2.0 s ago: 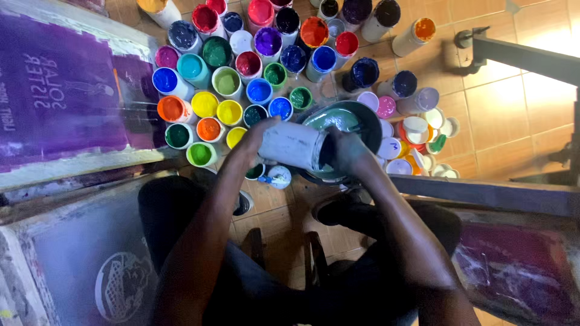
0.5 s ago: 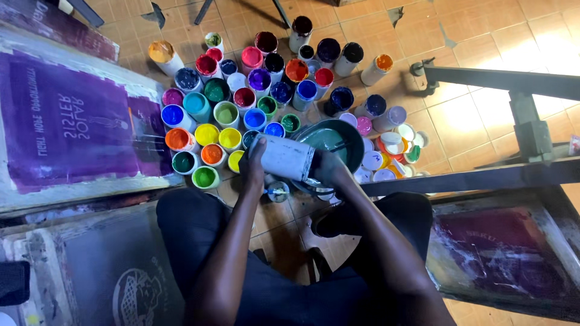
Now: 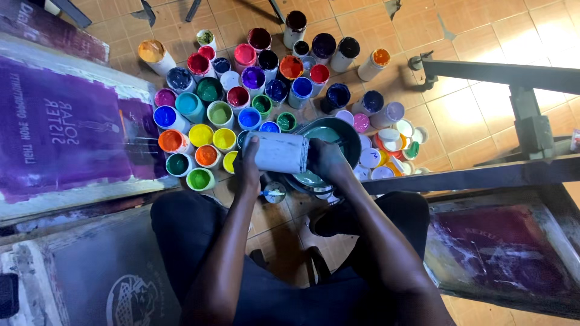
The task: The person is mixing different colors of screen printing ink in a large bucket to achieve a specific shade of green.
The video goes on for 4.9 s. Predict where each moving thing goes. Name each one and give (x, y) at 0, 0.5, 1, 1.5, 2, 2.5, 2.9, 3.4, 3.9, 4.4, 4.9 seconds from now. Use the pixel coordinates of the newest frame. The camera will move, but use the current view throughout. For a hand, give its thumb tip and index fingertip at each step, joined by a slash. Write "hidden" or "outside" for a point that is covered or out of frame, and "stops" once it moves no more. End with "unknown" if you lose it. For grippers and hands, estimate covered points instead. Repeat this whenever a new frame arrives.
right hand: (303, 160)/(304, 145) (308, 161)/(311, 146) (309, 159)/(308, 149) (304, 169)/(306, 155) (307, 167)/(307, 152) (312, 161)/(310, 141) (311, 156)/(309, 135) (316, 143)/(312, 137) (308, 151)/(305, 137) (307, 157)/(301, 150) (311, 171)/(308, 160)

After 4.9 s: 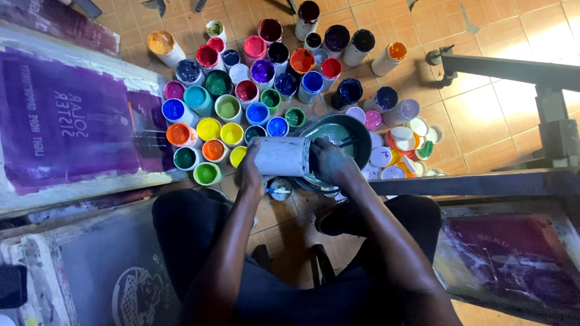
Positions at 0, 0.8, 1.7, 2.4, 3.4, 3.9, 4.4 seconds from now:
white plastic jar of dark teal ink: (282, 157) (276, 147) (279, 152) (281, 153) (278, 149) (274, 154) (271, 164)
small dark ink-stained rag: (314, 158) (327, 141) (312, 150) (312, 151) (335, 136) (322, 165) (319, 179)
left hand: (257, 139)/(256, 145) (246, 132)/(251, 139) (257, 138)/(256, 141) (257, 140)/(255, 148) (250, 138)/(253, 147) (242, 140)/(253, 142) (246, 151)/(263, 146)
right hand: (317, 169)/(314, 157) (323, 142)/(322, 138) (308, 155)/(307, 138) (307, 150)/(309, 138) (333, 128)/(333, 131) (319, 164)/(315, 159) (306, 180)/(310, 182)

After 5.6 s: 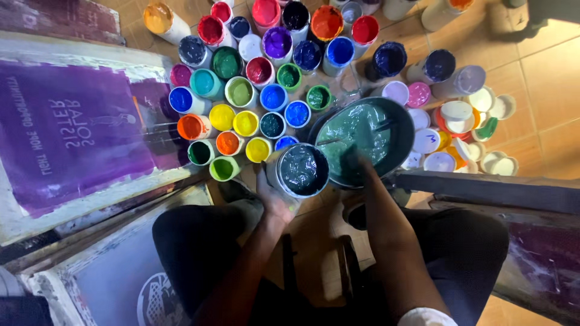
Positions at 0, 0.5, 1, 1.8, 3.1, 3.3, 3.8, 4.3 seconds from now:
white plastic jar of dark teal ink: (297, 170) (296, 165) (294, 166) (298, 164) (310, 182) (315, 177) (326, 169) (311, 166)
small dark ink-stained rag: (350, 158) (369, 137) (344, 158) hidden hidden hidden hidden hidden
left hand: (259, 157)/(282, 149) (256, 161)/(280, 155) (255, 157)/(277, 154) (258, 154)/(282, 154) (273, 164)/(287, 165) (274, 160)/(290, 163) (282, 155)/(299, 162) (270, 155)/(289, 160)
right hand: (347, 156)/(350, 151) (365, 134)/(371, 132) (335, 165)/(336, 156) (346, 157)/(352, 157) (343, 157)/(346, 158) (350, 154)/(354, 154) (345, 154)/(351, 150) (358, 158)/(363, 152)

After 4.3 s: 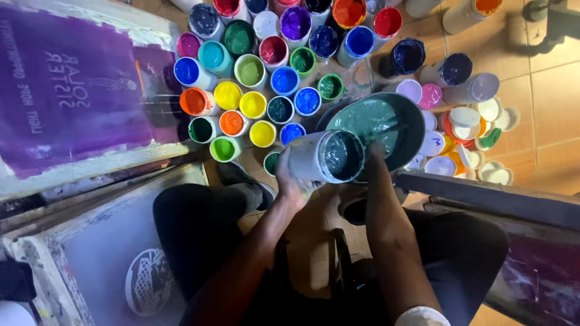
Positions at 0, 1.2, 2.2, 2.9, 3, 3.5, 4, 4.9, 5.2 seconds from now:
white plastic jar of dark teal ink: (325, 157) (316, 157) (324, 151) (318, 149) (317, 148) (319, 147) (324, 147) stops
small dark ink-stained rag: hidden (353, 152) hidden (362, 147) (362, 144) hidden hidden hidden hidden
left hand: (285, 141)/(303, 149) (280, 140)/(296, 142) (286, 139)/(304, 146) (279, 140)/(299, 146) (280, 139)/(300, 145) (279, 133)/(298, 137) (284, 138)/(305, 144) stops
right hand: (360, 154)/(366, 149) (349, 151)/(353, 146) (353, 135)/(352, 131) (365, 139)/(367, 142) (363, 142)/(364, 143) (348, 156)/(351, 152) (374, 142)/(369, 143) (355, 138)/(346, 144) (364, 134)/(358, 143)

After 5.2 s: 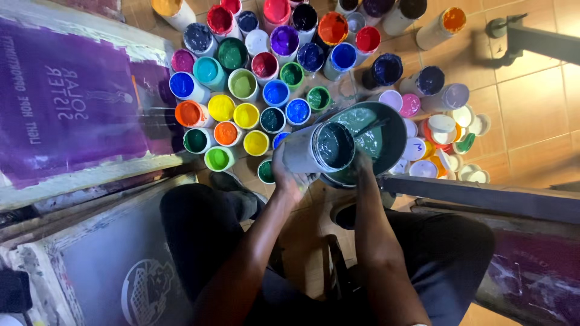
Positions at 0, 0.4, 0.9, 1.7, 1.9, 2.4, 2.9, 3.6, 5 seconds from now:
white plastic jar of dark teal ink: (318, 149) (327, 144) (330, 144) (347, 150) (358, 127) (348, 119) (339, 133) (340, 123) (339, 129)
small dark ink-stained rag: hidden hidden hidden hidden hidden (394, 117) (388, 141) (380, 128) (381, 135)
left hand: (280, 139)/(298, 146) (285, 135)/(303, 142) (285, 136)/(303, 142) (309, 123)/(320, 123) (317, 107)/(327, 106) (323, 96)/(326, 93) (318, 112)/(303, 98) (328, 101)/(318, 94) (320, 111)/(321, 114)
right hand: (353, 141)/(348, 149) (342, 141)/(342, 149) (342, 146)/(344, 153) (392, 132)/(401, 129) (405, 125)/(416, 122) (393, 117)/(395, 100) (383, 141)/(385, 134) (374, 126)/(381, 120) (376, 139)/(383, 131)

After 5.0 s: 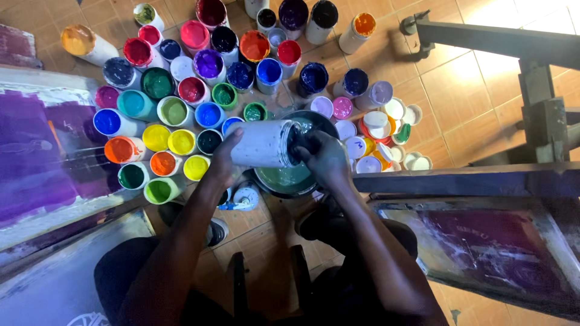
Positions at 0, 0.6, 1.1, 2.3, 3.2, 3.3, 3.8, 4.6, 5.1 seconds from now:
white plastic jar of dark teal ink: (264, 144) (265, 154) (268, 153) (270, 161) (273, 150) (273, 151) (273, 167) (273, 162) (273, 159)
small dark ink-stained rag: (301, 144) (298, 148) (302, 147) (305, 148) (310, 139) (309, 138) (304, 153) (326, 137) (332, 120)
left hand: (239, 130)/(244, 133) (249, 136)/(255, 149) (232, 128)/(250, 130) (251, 135)/(263, 148) (252, 135)/(259, 143) (254, 138)/(261, 145) (257, 150)/(266, 166) (254, 143)/(272, 163) (245, 141)/(266, 144)
right hand: (296, 149)/(302, 140) (296, 141)/(295, 127) (301, 139)/(304, 127) (302, 143)/(303, 129) (303, 137)/(309, 128) (303, 135)/(308, 126) (296, 148)/(299, 136) (324, 142)/(329, 125) (341, 124)/(347, 101)

